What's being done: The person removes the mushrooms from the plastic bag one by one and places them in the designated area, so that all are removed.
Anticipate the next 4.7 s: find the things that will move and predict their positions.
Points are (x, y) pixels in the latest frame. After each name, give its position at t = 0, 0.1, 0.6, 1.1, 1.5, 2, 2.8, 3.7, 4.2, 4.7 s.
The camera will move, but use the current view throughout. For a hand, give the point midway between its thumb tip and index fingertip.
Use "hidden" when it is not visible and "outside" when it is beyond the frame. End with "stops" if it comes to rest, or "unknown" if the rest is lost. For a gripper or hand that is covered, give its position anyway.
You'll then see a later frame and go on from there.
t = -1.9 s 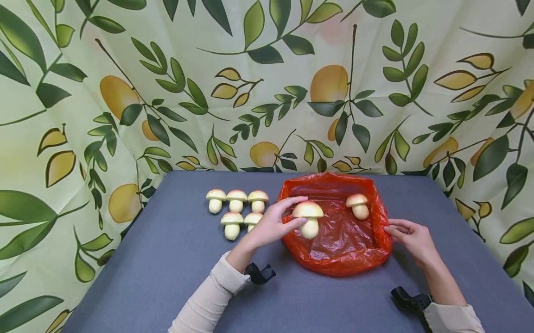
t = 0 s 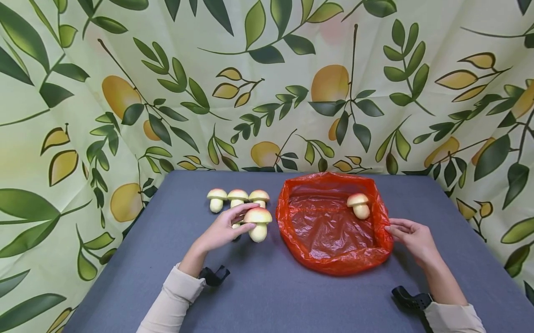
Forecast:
cream toy mushroom with reddish cap: (258, 223) (255, 222) (248, 223) (239, 222) (231, 220) (222, 215) (210, 218) stops
left hand: (259, 217) (256, 217) (249, 218) (239, 216) (231, 213) (220, 211) (209, 213) (209, 217) stops

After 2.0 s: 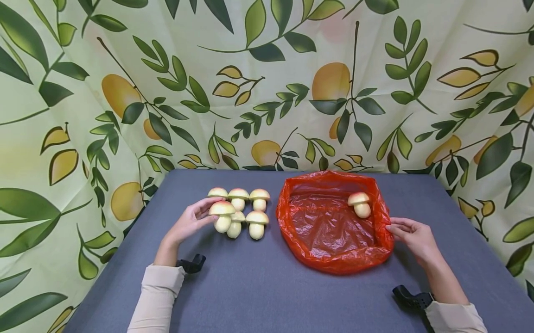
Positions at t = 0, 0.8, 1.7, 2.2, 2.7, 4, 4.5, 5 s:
cream toy mushroom with reddish cap: (222, 215) (211, 217) (209, 222) stops
left hand: (221, 210) (209, 212) (209, 216) (211, 216) (212, 215) (206, 211) (214, 209) (228, 208)

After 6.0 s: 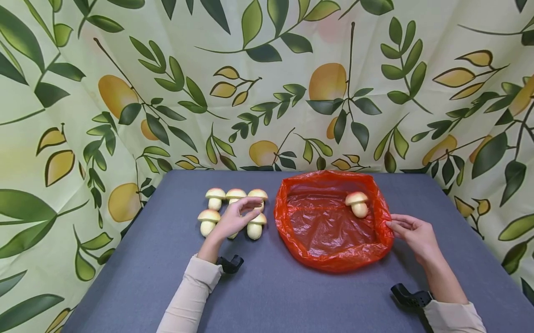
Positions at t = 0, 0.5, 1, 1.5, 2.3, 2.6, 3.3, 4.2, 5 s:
left hand: (263, 208) (281, 210) (295, 211) (309, 211) (338, 218) (345, 215) (354, 206) (363, 214) (364, 211)

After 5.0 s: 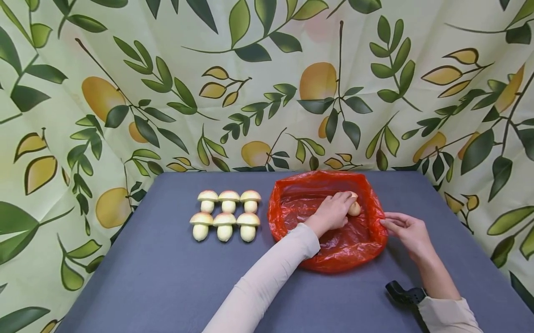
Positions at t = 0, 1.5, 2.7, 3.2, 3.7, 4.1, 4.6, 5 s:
cream toy mushroom with reddish cap: (354, 204) (346, 218) (345, 214) (344, 210) (338, 212) (334, 218) (319, 222) (306, 222)
left hand: (357, 209) (349, 215) (349, 209) (347, 204) (344, 207) (340, 212) (323, 216) (308, 218)

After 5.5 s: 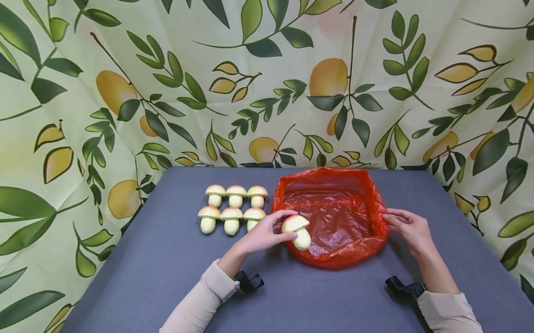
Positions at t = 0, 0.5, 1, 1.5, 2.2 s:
cream toy mushroom with reddish cap: (298, 230) (281, 240) (264, 248) (252, 254) (250, 249)
left hand: (301, 225) (284, 236) (269, 242) (258, 251) (255, 246)

